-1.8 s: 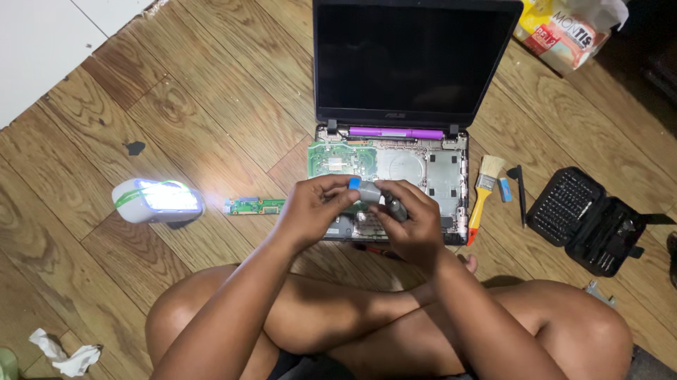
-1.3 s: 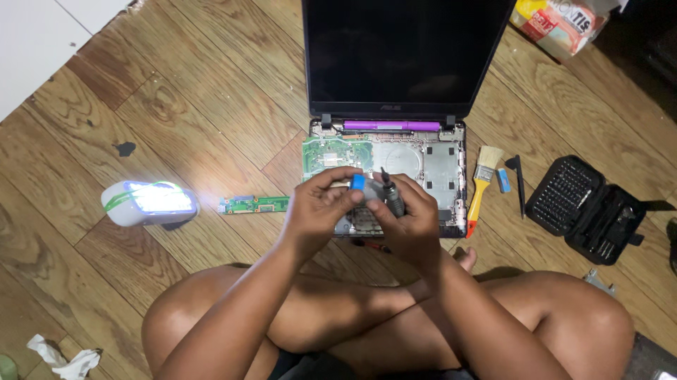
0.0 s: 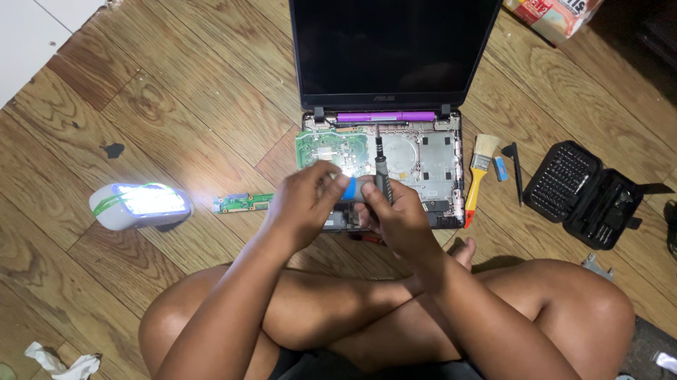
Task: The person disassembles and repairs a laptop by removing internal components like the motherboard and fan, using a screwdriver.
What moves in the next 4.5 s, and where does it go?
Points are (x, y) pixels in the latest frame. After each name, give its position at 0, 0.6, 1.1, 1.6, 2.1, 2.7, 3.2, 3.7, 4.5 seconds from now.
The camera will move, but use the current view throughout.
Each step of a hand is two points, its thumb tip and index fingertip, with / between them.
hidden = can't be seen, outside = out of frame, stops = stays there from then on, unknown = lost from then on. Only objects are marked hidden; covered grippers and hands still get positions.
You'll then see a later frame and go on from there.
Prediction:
small bottle with blue cap: (357, 189) (357, 192) (259, 148) (243, 160) stops
gray and black screwdriver: (382, 175) (380, 175) (436, 150) (484, 147) (502, 143) (493, 171) stops
green laptop motherboard: (329, 157) (329, 157) (329, 157) (329, 157) (328, 172) (301, 180) (339, 172) (342, 136) (367, 154)
left hand: (349, 185)/(338, 174) (355, 201)/(345, 184) (268, 152)/(257, 138) (263, 159)/(237, 155) (271, 193)/(278, 201) (272, 193)/(272, 187) (294, 172)/(281, 172) (293, 170)/(298, 167) (321, 176)/(330, 183)
right hand: (370, 189)/(359, 189) (368, 191)/(358, 196) (433, 149)/(426, 150) (482, 155)/(488, 154) (469, 162)/(479, 153) (417, 214)/(419, 199) (381, 207)/(398, 167) (349, 172)/(350, 145) (369, 164)/(365, 166)

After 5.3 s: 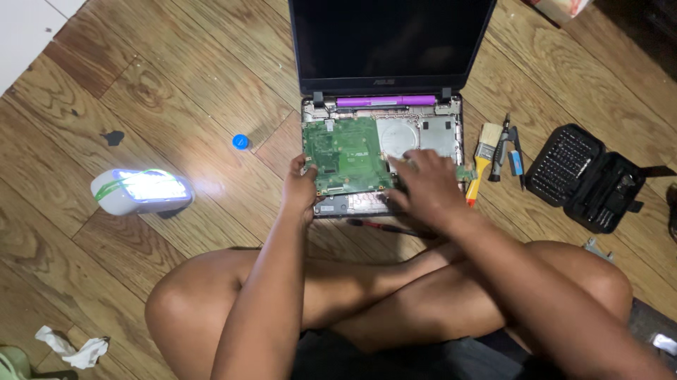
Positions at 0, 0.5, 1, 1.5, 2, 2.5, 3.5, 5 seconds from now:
left hand: (316, 166)/(311, 155) (315, 158)/(309, 150) (300, 151)/(299, 149) (309, 159)/(301, 153) (315, 168)/(297, 149) (312, 166)/(296, 147) (312, 166)/(295, 141) (310, 190)/(293, 169)
right hand: (389, 193)/(390, 159) (396, 189)/(394, 169) (396, 186)/(396, 166) (395, 186)/(393, 168) (393, 189)/(391, 169) (387, 190)/(387, 171) (383, 191)/(376, 162) (380, 190)/(373, 159)

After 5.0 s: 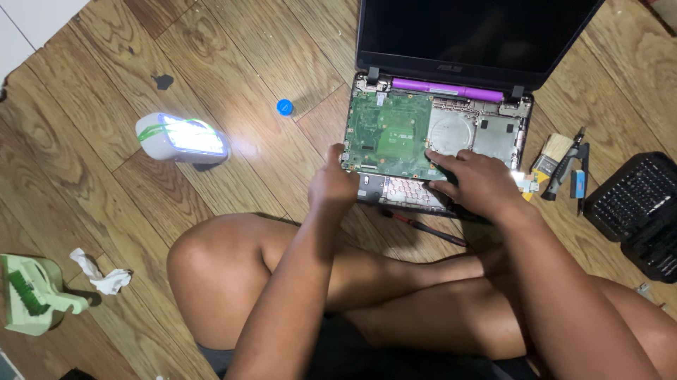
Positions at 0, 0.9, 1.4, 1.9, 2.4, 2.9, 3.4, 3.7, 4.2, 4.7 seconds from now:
green laptop motherboard: (390, 137) (397, 133) (404, 126) (397, 131) stops
silver laptop cooling fan: hidden hidden outside outside outside outside outside (610, 179) (539, 161) (494, 186)
left hand: (352, 173)/(338, 147) (388, 181)/(372, 142) (404, 180)/(396, 149) (523, 251)/(528, 293) (550, 274)/(537, 288) (403, 199)/(388, 178) (406, 171)/(395, 155) (411, 179)/(401, 159) (421, 161)/(410, 151) (474, 164)/(474, 167)
right hand: (429, 187)/(428, 152) (442, 185)/(437, 150) (540, 157)/(568, 118) outside outside outside (572, 259)/outside (505, 198)/outside (463, 189)/(611, 137) (553, 167)/(562, 135)

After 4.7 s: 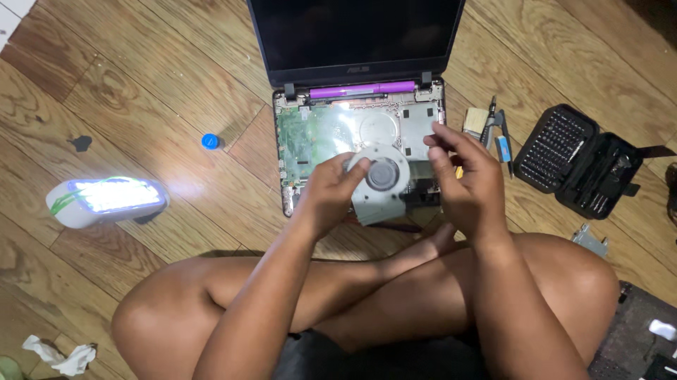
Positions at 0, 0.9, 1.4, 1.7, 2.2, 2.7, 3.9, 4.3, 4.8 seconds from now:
silver laptop cooling fan: (379, 182) (389, 148) (412, 128) (385, 134) (375, 135) (370, 135) stops
left hand: (369, 163)/(375, 165) (360, 147)/(364, 154) (371, 198)/(362, 163) (361, 192)/(359, 180) stops
right hand: (428, 153)/(431, 124) (413, 135)/(408, 118) (431, 116)/(426, 110) (403, 121)/(398, 114) (392, 129)/(393, 117) (384, 132)/(389, 118) (366, 164)/(386, 113) (365, 163)/(392, 128) (363, 161)/(392, 122)

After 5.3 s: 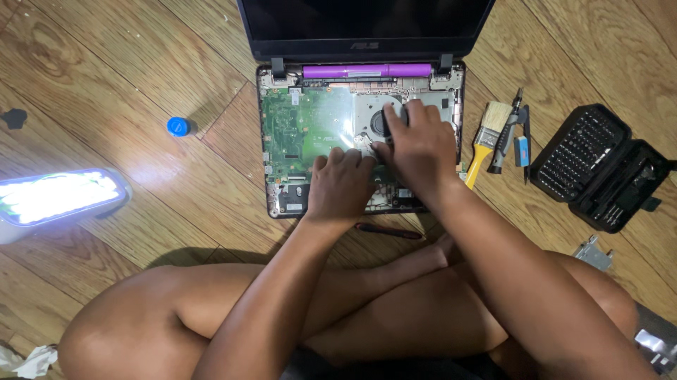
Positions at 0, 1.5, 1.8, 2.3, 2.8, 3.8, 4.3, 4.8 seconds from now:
left hand: (372, 186)/(369, 167) (354, 184)/(365, 173) (354, 183)/(365, 173) (354, 181)/(365, 174) (356, 178)/(372, 159) (326, 166)/(316, 122) (324, 161)/(307, 123) (324, 159)/(304, 121)
right hand: (375, 148)/(389, 107) (398, 154)/(405, 155) (404, 138)/(401, 143) (410, 126)/(407, 117) (450, 87)/(447, 76) (352, 194)/(335, 155) (350, 191)/(331, 161) (357, 182)/(334, 160)

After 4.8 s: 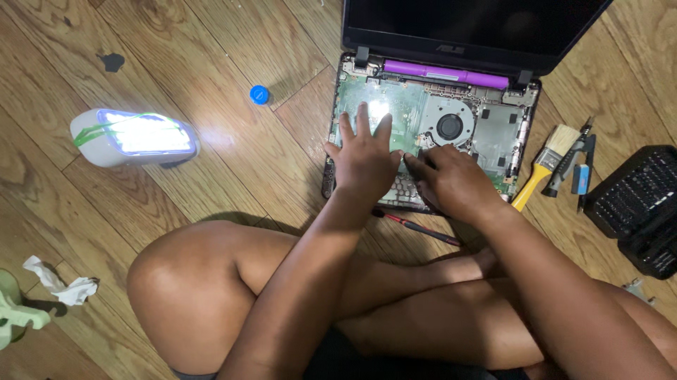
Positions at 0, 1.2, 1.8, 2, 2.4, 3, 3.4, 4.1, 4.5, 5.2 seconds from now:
left hand: (398, 154)/(387, 114) (376, 173)/(392, 119) (374, 166)/(384, 120) (374, 168)/(380, 122) (401, 162)/(390, 111) (431, 124)/(406, 83) (424, 122)/(401, 83) (418, 115)/(402, 81) (420, 111)/(395, 76) (406, 105)/(390, 73)
right hand: (423, 183)/(406, 157) (424, 187)/(405, 157) (425, 185)/(404, 157) (425, 183)/(405, 155) (419, 184)/(411, 152) (417, 173)/(426, 164) (420, 176)/(422, 163) (421, 175)/(409, 158) (424, 180)/(411, 158) (417, 167)/(423, 162)

